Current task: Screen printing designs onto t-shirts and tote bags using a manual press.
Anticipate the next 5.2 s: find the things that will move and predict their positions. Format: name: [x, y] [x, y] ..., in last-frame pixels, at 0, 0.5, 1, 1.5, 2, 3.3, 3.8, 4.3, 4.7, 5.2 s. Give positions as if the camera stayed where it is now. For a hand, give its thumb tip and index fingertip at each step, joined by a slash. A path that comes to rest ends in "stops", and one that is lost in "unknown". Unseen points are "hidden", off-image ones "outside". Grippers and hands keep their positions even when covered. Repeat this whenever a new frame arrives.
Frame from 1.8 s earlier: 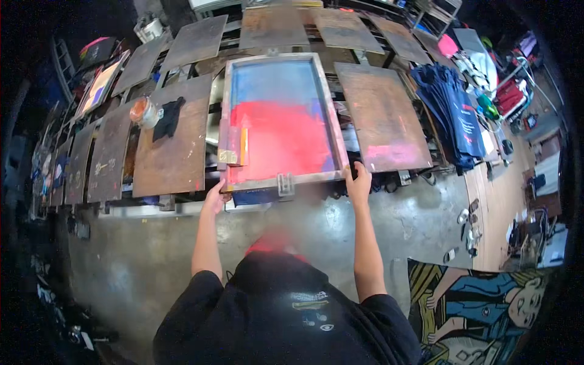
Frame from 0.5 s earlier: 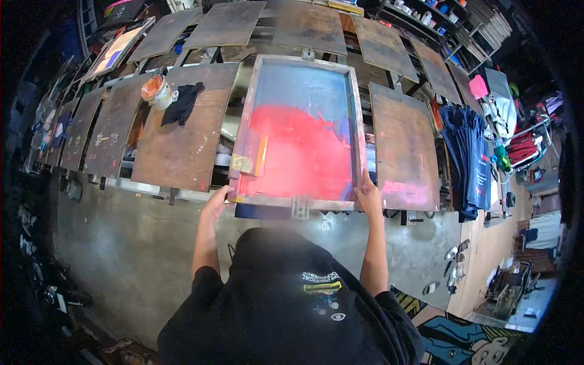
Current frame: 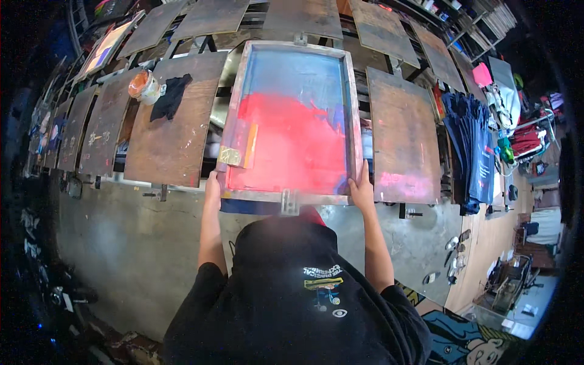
screen printing frame with red ink: [292, 120] [287, 119] [295, 115] [272, 100] [152, 157] [92, 211] [92, 187] [92, 165] [90, 143] [94, 126]
left hand: [213, 169]/[223, 169] [208, 163]/[214, 174] [219, 166]/[220, 173] [183, 178]/[192, 182] [128, 258]/[139, 255] [103, 280]/[113, 283] [84, 249]/[94, 253] [75, 222]/[83, 227] [67, 198]/[75, 203] [65, 167]/[72, 173]
right hand: [351, 180]/[367, 160] [347, 180]/[347, 178] [360, 176]/[358, 174] [358, 180]/[355, 176] [252, 218]/[255, 211] [123, 208]/[128, 202] [122, 206]/[124, 201] [116, 191]/[120, 186] [110, 172]/[114, 167] [98, 158]/[104, 156]

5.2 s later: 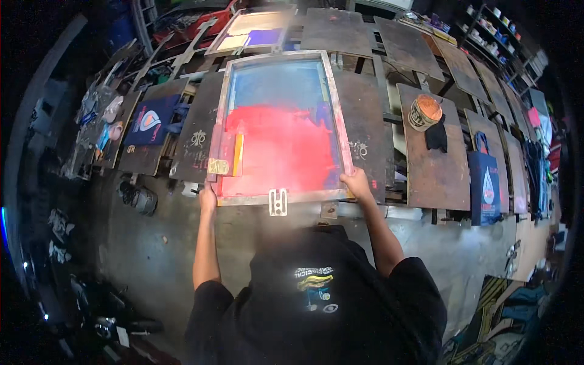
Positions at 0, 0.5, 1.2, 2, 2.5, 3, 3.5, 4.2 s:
screen printing frame with red ink: [278, 126] [286, 122] [286, 123] [282, 127] [340, 114] stops
left hand: [206, 179]/[212, 189] [211, 155]/[217, 165] [218, 160]/[221, 167] [215, 163]/[218, 167] [300, 199]/[300, 201] [384, 239]/[382, 239] [420, 261]/[417, 261] [477, 214]/[475, 213]
right hand: [341, 176]/[344, 174] [337, 175]/[342, 179] [332, 175]/[348, 174] [345, 187]/[346, 185] [384, 220]/[386, 219] [422, 269]/[425, 266] [431, 297]/[432, 295] [483, 262]/[484, 261]

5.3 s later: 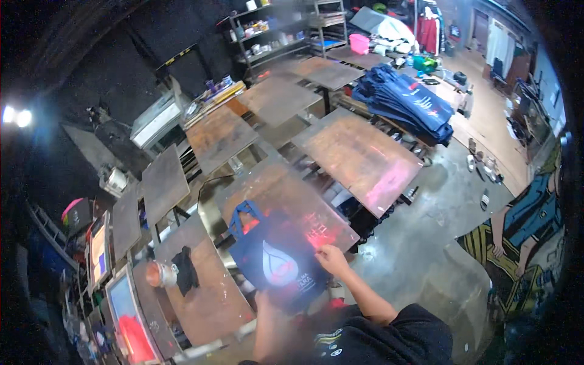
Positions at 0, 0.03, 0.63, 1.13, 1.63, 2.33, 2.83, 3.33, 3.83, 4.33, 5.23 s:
navy tote bag with white drop logo: [278, 263] [280, 261] [274, 257] [207, 349] outside outside outside hidden hidden hidden hidden
left hand: [267, 287]/[267, 285] [268, 287]/[266, 284] [259, 280]/[251, 269] outside/[189, 363] outside outside outside unknown
right hand: [318, 255]/[319, 251] [317, 255]/[318, 252] [312, 254]/[314, 248] [241, 324]/[236, 320] outside outside outside outside outside outside outside

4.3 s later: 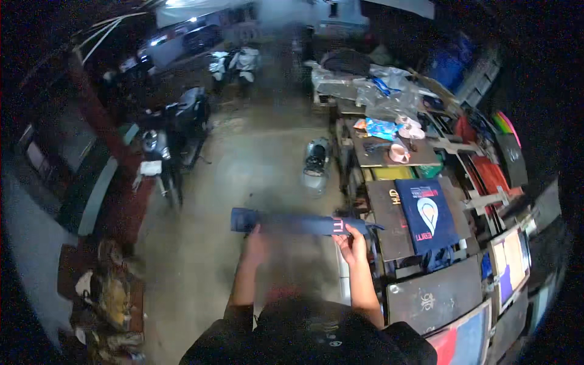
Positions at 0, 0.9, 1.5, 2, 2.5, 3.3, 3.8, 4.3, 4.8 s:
navy tote bag with white drop logo: [297, 224] [359, 206] [436, 209] [430, 219] [420, 223] stops
left hand: [257, 226]/[264, 224] [328, 157]/[335, 156] [417, 158]/[420, 159] [406, 188]/[400, 187] [397, 194]/[394, 192] [394, 193]/[394, 183] [399, 192]/[402, 174] [398, 202]/[400, 190] [398, 202]/[401, 189]
right hand: [348, 226]/[343, 223] [381, 230]/[390, 224] [452, 243]/[457, 237] [424, 252]/[421, 257] [416, 255]/[414, 261] [415, 254]/[413, 260] [428, 253]/[431, 260] [436, 246]/[444, 254] [441, 258]/[445, 263]

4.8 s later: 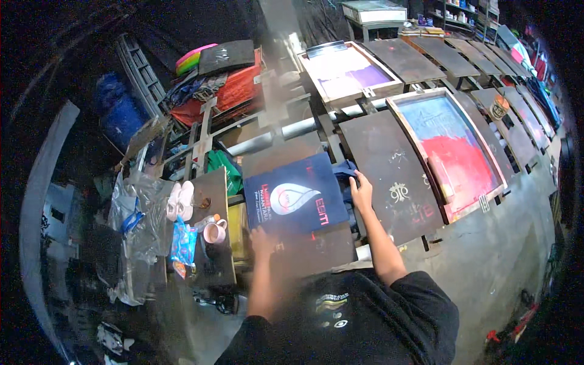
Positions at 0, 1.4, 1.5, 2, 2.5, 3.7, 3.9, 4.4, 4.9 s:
navy tote bag with white drop logo: [294, 196] [284, 182] [284, 182] [284, 182] hidden hidden hidden hidden hidden
left hand: [276, 232]/[259, 227] [433, 297]/[434, 296] [445, 288]/[444, 291] [518, 275]/[518, 276] [536, 234]/[537, 234] [560, 193]/[559, 196] [558, 193]/[557, 195] unknown
right hand: [351, 179]/[356, 172] [438, 304]/[436, 297] [452, 301]/[451, 293] [519, 291]/[522, 286] [541, 262]/[543, 260] unknown

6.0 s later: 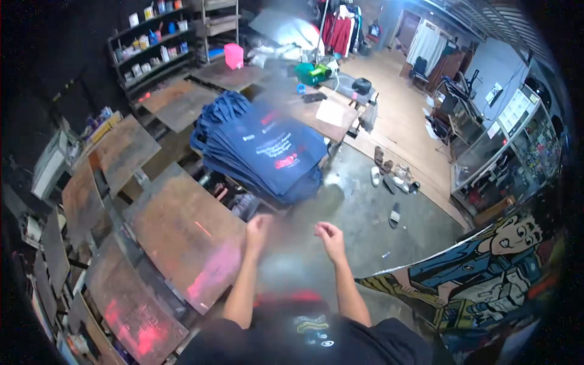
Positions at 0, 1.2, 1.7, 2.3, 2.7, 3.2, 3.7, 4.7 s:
navy tote bag with white and red text: [272, 148] [271, 147] [267, 146] [278, 137] [277, 135] [285, 125] [292, 124] [291, 118]
left hand: [268, 217]/[271, 218] [267, 164]/[262, 169] [275, 165]/[265, 164] [278, 155]/[272, 162] [287, 153]/[285, 160] [280, 125]/[280, 130] [288, 126]/[285, 128] [313, 134]/[311, 132]
right hand: [321, 228]/[320, 225] [313, 153]/[314, 142] [308, 153]/[306, 142] [292, 160]/[287, 157] [297, 156]/[293, 154] [302, 140]/[301, 134] [318, 142]/[312, 134] [317, 131]/[317, 128]

